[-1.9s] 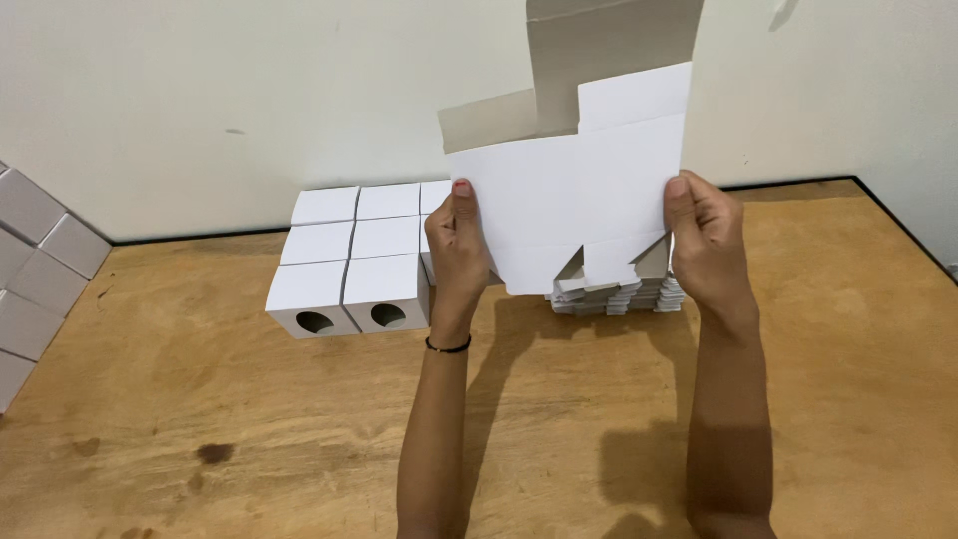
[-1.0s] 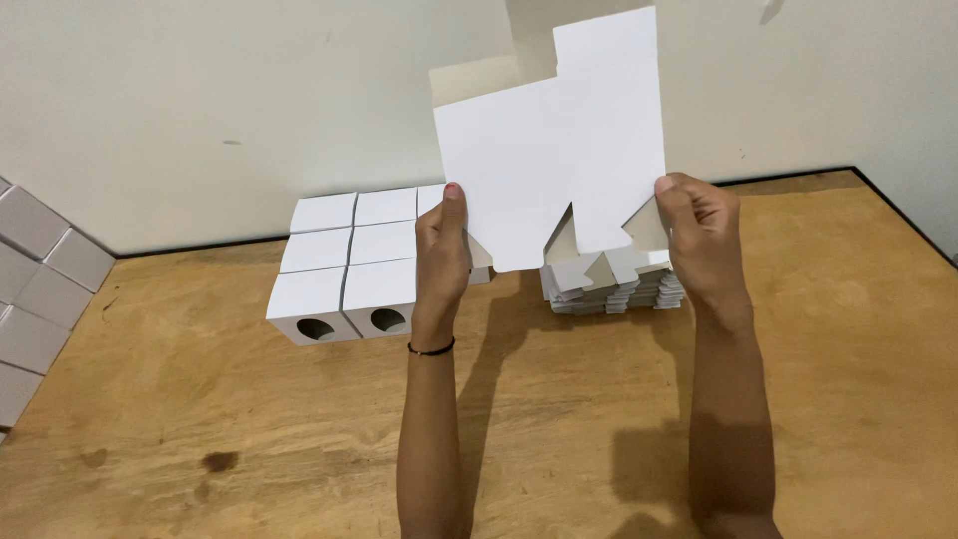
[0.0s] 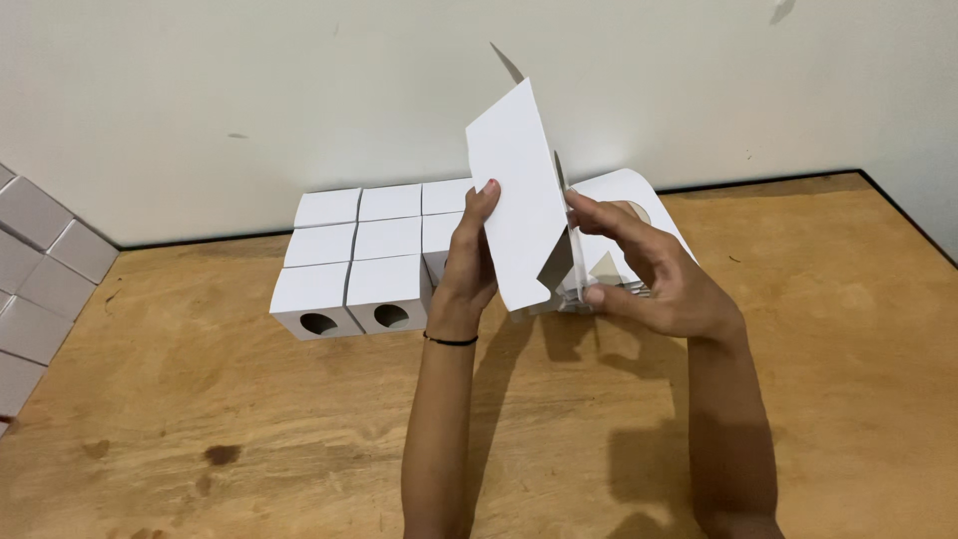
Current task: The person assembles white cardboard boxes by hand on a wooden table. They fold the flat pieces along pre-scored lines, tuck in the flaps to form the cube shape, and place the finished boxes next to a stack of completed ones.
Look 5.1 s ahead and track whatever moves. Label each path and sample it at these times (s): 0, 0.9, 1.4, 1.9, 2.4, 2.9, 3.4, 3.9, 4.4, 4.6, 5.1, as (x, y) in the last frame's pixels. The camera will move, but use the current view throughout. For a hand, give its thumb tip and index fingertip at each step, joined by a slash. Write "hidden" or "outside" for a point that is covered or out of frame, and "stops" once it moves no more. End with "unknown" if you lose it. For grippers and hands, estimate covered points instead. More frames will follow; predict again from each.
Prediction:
white cardboard box with round window: (521, 187) (581, 171) (638, 147) (669, 150) (601, 257) (589, 280) (578, 279) (598, 202) (597, 176) (596, 176) (586, 237)
left hand: (512, 170)/(525, 165) (535, 224)/(508, 158) (563, 236)/(568, 169) (585, 263)/(595, 193) (598, 258)/(596, 188) (572, 254)/(583, 233) (555, 241)/(563, 229) (640, 364)/(637, 299) (571, 215)/(564, 245) (524, 217)/(551, 232) (553, 232)/(557, 246)
right hand: (582, 293)/(568, 196) (590, 249)/(628, 168) (652, 179)/(720, 146) (684, 171)/(759, 128) (628, 229)/(607, 188) (585, 252)/(577, 229) (580, 258)/(579, 237) (636, 201)/(641, 164) (617, 196)/(617, 202) (599, 215)/(599, 201) (569, 238)/(573, 223)

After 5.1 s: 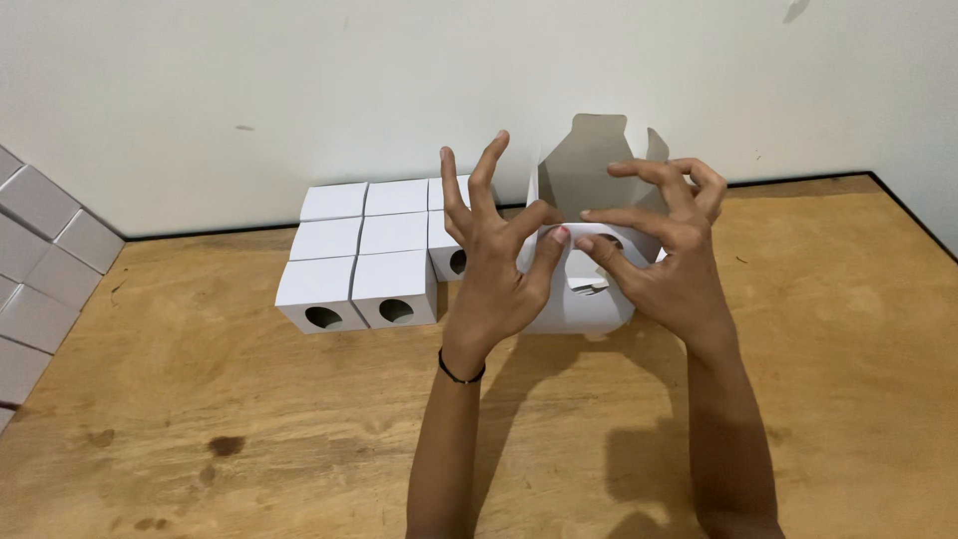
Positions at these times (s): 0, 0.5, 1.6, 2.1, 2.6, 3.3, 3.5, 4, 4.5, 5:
white cardboard box with round window: (594, 232) (591, 212) (583, 257) (579, 269) (581, 265) (580, 265) (584, 254) (596, 250) (601, 196) (596, 182)
left hand: (561, 227)/(565, 241) (567, 233)/(553, 257) (578, 230)/(566, 239) (577, 229)/(564, 237) (581, 231)/(566, 238) (576, 229)/(560, 243) (573, 229)/(561, 246) (575, 268)/(509, 155) (597, 265)/(528, 146) (597, 247)/(604, 182)
right hand: (577, 233)/(581, 219) (579, 246)/(579, 230) (584, 237)/(595, 243) (592, 238)/(597, 245) (602, 241)/(606, 247) (615, 248)/(616, 238) (617, 259)/(615, 260) (668, 239)/(658, 248) (611, 249)/(624, 234) (624, 225)/(628, 208)

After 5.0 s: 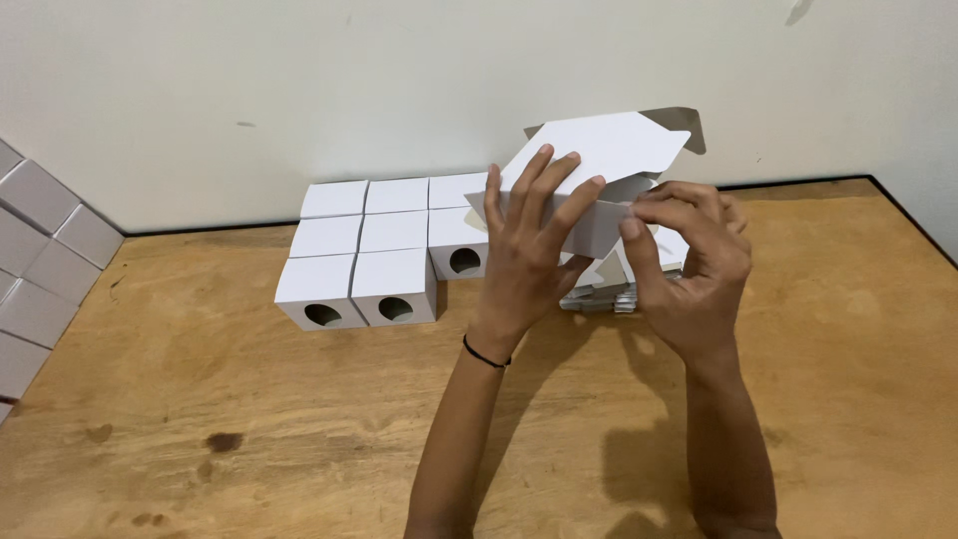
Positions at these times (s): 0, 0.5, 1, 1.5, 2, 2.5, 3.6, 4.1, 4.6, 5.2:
white cardboard box with round window: (596, 180) (610, 170) (625, 174) (624, 175) (623, 175) (606, 173) (557, 158) (588, 187) (603, 209) (634, 217)
left hand: (596, 245)/(603, 179) (625, 237)/(610, 188) (641, 244)/(618, 193) (615, 234)/(620, 194) (605, 227)/(610, 178) (609, 226)/(605, 180) (586, 215)/(528, 163) (576, 254)/(516, 170) (569, 257)/(557, 180) (593, 273)/(586, 201)
right hand: (623, 222)/(627, 205) (670, 204)/(666, 208) (658, 200)/(651, 180) (600, 230)/(610, 231) (613, 218)/(610, 212) (611, 216)/(621, 219) (585, 227)/(588, 218) (718, 194)/(796, 140) (700, 202)/(666, 197) (682, 193)/(693, 231)

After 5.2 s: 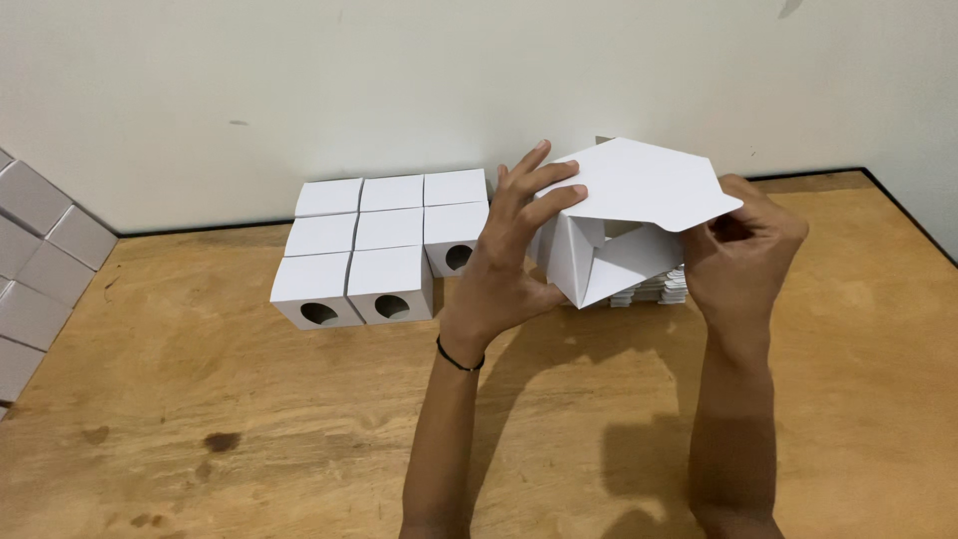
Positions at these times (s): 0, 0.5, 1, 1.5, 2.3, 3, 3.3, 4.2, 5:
white cardboard box with round window: (629, 213) (626, 212) (636, 222) (606, 201) (585, 197) (589, 193) (599, 184) (610, 198) (613, 233)
left hand: (588, 269)/(580, 197) (585, 263)/(579, 196) (603, 275)/(592, 196) (578, 253)/(556, 183) (561, 235)/(520, 169) (572, 246)/(526, 172) (567, 234)/(546, 174) (577, 253)/(555, 172) (594, 329)/(555, 168)
right hand: (677, 188)/(688, 226) (706, 188)/(719, 247) (708, 189)/(714, 161) (677, 193)/(682, 241) (668, 212)/(639, 203) (674, 210)/(646, 203) (647, 214)/(669, 190) (631, 242)/(630, 218) (607, 297)/(628, 236)

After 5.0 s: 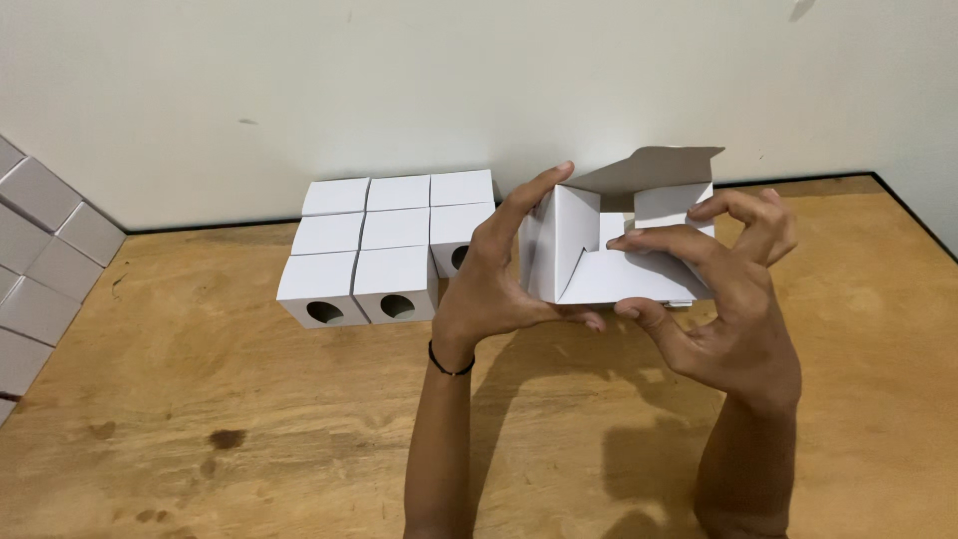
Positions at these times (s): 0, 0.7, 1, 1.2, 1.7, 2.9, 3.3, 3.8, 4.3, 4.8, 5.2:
white cardboard box with round window: (621, 237) (610, 233) (616, 239) (617, 241) (606, 230) (616, 265) (629, 224) (581, 204) (596, 183) stops
left hand: (600, 333)/(563, 171) (596, 322)/(555, 174) (596, 322)/(556, 175) (600, 332)/(557, 175) (591, 314)/(544, 167) (562, 314)/(564, 172) (573, 235)/(525, 157) (547, 203)/(531, 176) (586, 233)/(540, 170) (603, 242)/(534, 142) (620, 245)/(568, 179)
right hand: (614, 300)/(636, 239) (602, 296)/(633, 223) (604, 310)/(619, 244) (602, 308)/(628, 237) (594, 302)/(632, 262) (708, 237)/(772, 161) (701, 210)/(685, 221) (641, 235)/(613, 203) (622, 234)/(659, 202) (656, 208)/(662, 150) (661, 204)/(668, 161)

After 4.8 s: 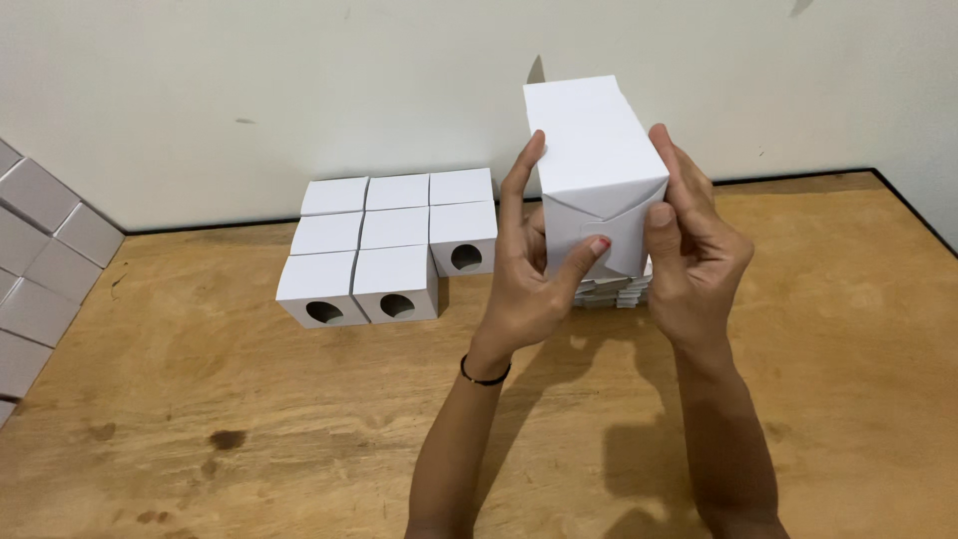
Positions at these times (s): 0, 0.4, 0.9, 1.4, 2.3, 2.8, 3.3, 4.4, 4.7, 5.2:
white cardboard box with round window: (596, 177) (594, 179) (594, 181) (613, 180) (566, 159) (557, 160) (530, 157) (576, 200) stops
left hand: (603, 239)/(533, 139) (621, 241)/(567, 176) (617, 240)/(566, 169) (646, 255)/(590, 174) (593, 231)/(504, 157) (581, 224)/(484, 162) (535, 209)/(444, 160) (561, 205)/(513, 140) (558, 213)/(536, 146) (572, 218)/(554, 151)
right hand: (656, 204)/(662, 146) (661, 200)/(669, 157) (663, 205)/(649, 195) (693, 210)/(691, 186) (636, 220)/(638, 200) (631, 220)/(635, 196) (609, 211)/(618, 186) (599, 214)/(627, 167) (586, 236)/(602, 173) (609, 240)/(637, 233)

